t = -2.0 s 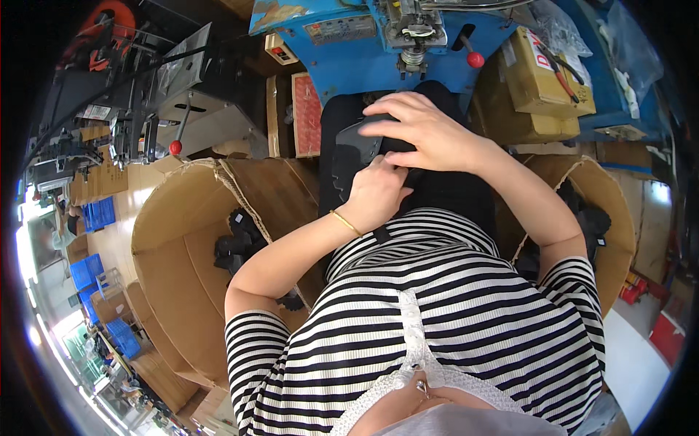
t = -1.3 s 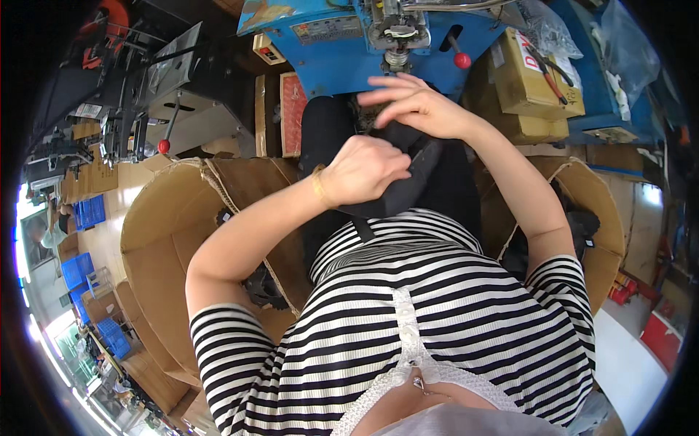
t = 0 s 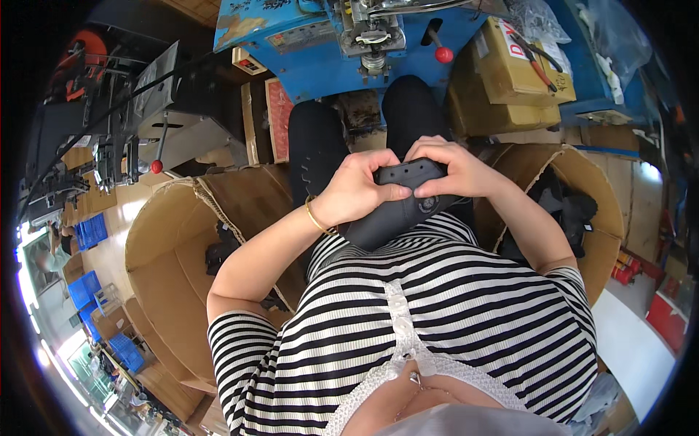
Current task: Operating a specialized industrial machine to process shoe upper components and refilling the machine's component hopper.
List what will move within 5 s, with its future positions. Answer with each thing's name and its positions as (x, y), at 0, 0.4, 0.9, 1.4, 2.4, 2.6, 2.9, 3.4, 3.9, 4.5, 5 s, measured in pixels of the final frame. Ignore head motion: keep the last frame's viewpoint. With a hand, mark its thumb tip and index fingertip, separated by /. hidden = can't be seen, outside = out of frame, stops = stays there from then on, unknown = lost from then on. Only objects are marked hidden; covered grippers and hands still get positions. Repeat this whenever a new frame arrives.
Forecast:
black shoe upper: (395, 205) (387, 122) (392, 74) (386, 86) (387, 83) (389, 84) (389, 82) (387, 79) (392, 80) (396, 73) (376, 189)
left hand: (405, 193)/(397, 177) (319, 120)/(337, 85) (338, 19)/(348, 6) (330, 44)/(354, 25) (322, 65)/(343, 39) (326, 66)/(351, 35) (333, 66)/(359, 43) (317, 73)/(341, 49) (328, 69)/(352, 39) (329, 65)/(351, 36) (358, 176)/(356, 165)
right hand: (421, 197)/(414, 172) (430, 97)/(418, 85) (438, 48)/(424, 39) (425, 64)/(412, 56) (416, 55)/(407, 51) (417, 56)/(409, 52) (419, 57)/(411, 50) (408, 41)/(402, 38) (413, 44)/(405, 43) (432, 40)/(428, 35) (408, 179)/(406, 158)

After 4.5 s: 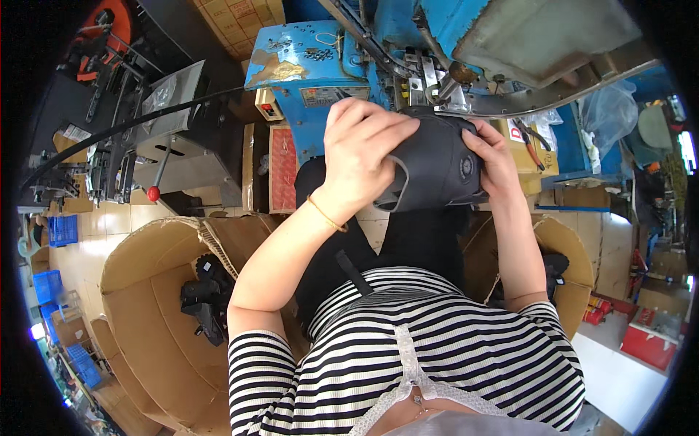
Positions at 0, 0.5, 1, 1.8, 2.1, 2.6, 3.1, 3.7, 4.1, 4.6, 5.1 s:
black shoe upper: (435, 161) (399, 261) (411, 253) (402, 241) (403, 239) (403, 237) (414, 237) (403, 234) stops
thin metal rod with loop handle: hidden hidden hidden hidden hidden hidden hidden (485, 147) (479, 134) (479, 133) (466, 169)
left hand: (383, 145)/(413, 125) (382, 248)/(380, 237) (399, 244)/(384, 242) (382, 229)/(373, 226) (385, 201)/(379, 198) (377, 207)/(373, 205) (397, 215)/(392, 211) (397, 189)/(394, 186) (391, 190)/(389, 188) (391, 195)/(391, 190) (391, 169)/(404, 168)
right hand: (464, 132)/(460, 125) (430, 255)/(431, 237) (437, 129)/(443, 113) (441, 118)/(446, 105) (431, 113)/(447, 103) (521, 111)/(523, 111) (511, 73)/(511, 76) (511, 167)/(490, 151) (504, 158)/(490, 131) (504, 149)/(490, 130) (506, 187)/(488, 177)

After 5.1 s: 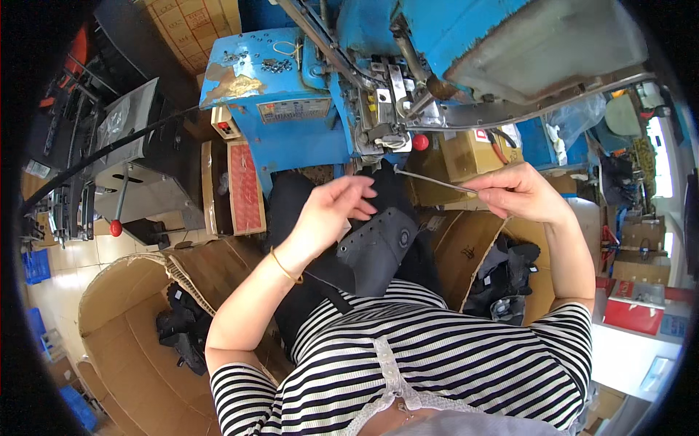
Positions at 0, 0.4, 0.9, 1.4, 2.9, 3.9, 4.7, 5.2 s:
black shoe upper: (375, 251) (375, 251) (375, 251) (375, 251) (414, 261) (509, 119) (506, 137) (511, 123)
thin metal rod with loop handle: (439, 182) (434, 206) (431, 217) (435, 223) (466, 74) stops
left hand: (360, 186)/(372, 183) (389, 201)/(396, 191) (378, 196)/(379, 185) (302, 111)/(306, 101) (403, 255)/(395, 247) (442, 256)/(455, 245) (413, 264)/(419, 253) (404, 263)/(409, 252)
right hand: (482, 197)/(462, 188) (474, 219)/(452, 209) (468, 233)/(460, 221) (464, 234)/(454, 225) (464, 132)/(457, 140) (546, 131)/(553, 138) (533, 153)/(551, 146) (532, 137)/(544, 131)

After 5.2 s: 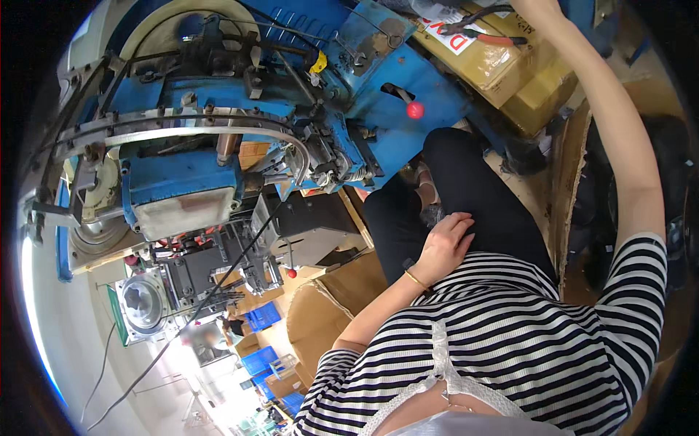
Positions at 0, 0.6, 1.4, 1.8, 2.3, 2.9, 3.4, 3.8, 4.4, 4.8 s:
clear plastic bag of black eyelets: (525, 155) (525, 155) (525, 155) (525, 155) hidden hidden hidden (507, 156) (397, 378) (365, 350)
left hand: (471, 237)/(472, 224) (476, 238)/(477, 225) (477, 238)/(477, 225) (450, 228)/(448, 217) (408, 256)/(387, 239) (414, 251)/(393, 234) (424, 243)/(409, 229) (417, 232)/(407, 222) (383, 217)/(476, 232) (368, 229)/(433, 231)
right hand: outside outside outside (499, 159)/(499, 153) unknown

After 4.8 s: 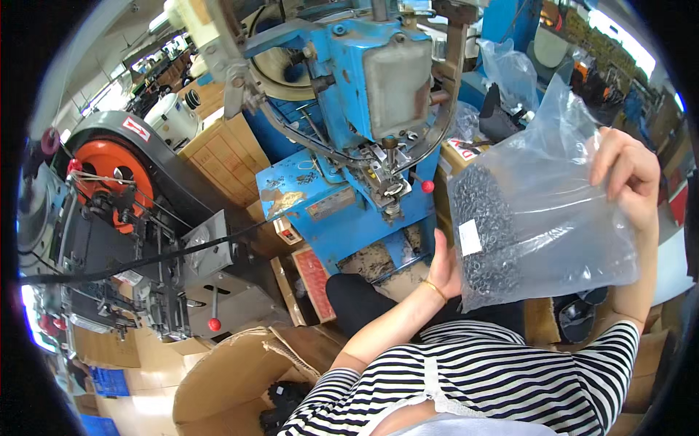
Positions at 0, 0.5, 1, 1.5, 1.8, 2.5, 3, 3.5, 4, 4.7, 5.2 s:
clear plastic bag of black eyelets: (541, 213) (554, 155) (597, 83) hidden hidden hidden hidden hidden hidden hidden hidden
left hand: (428, 229)/(487, 222) (487, 170)/(514, 171) (511, 96)/(519, 108) (574, 15)/(553, 23) outside unknown
right hand: (613, 195)/(617, 199) (611, 171)/(608, 155) (623, 74)/(617, 80) unknown

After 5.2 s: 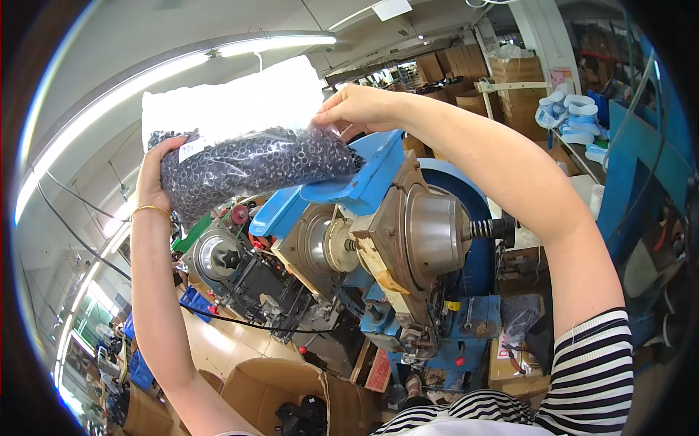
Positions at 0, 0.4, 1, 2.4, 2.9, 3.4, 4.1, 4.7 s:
clear plastic bag of black eyelets: (246, 140) (235, 171) (232, 168) (246, 213) (429, 391) outside (464, 420) (477, 412)
left hand: (180, 136)/(189, 136) (180, 187)/(187, 183) (170, 175)/(179, 169) (185, 247)/(229, 203) (237, 329)/(229, 283) (296, 356)/(300, 348) (340, 380)/(339, 370) (322, 390)/(319, 387)
right hand: (312, 120)/(309, 128) (293, 123)/(291, 127) (301, 127)/(300, 131) (273, 103)/(274, 103) unknown

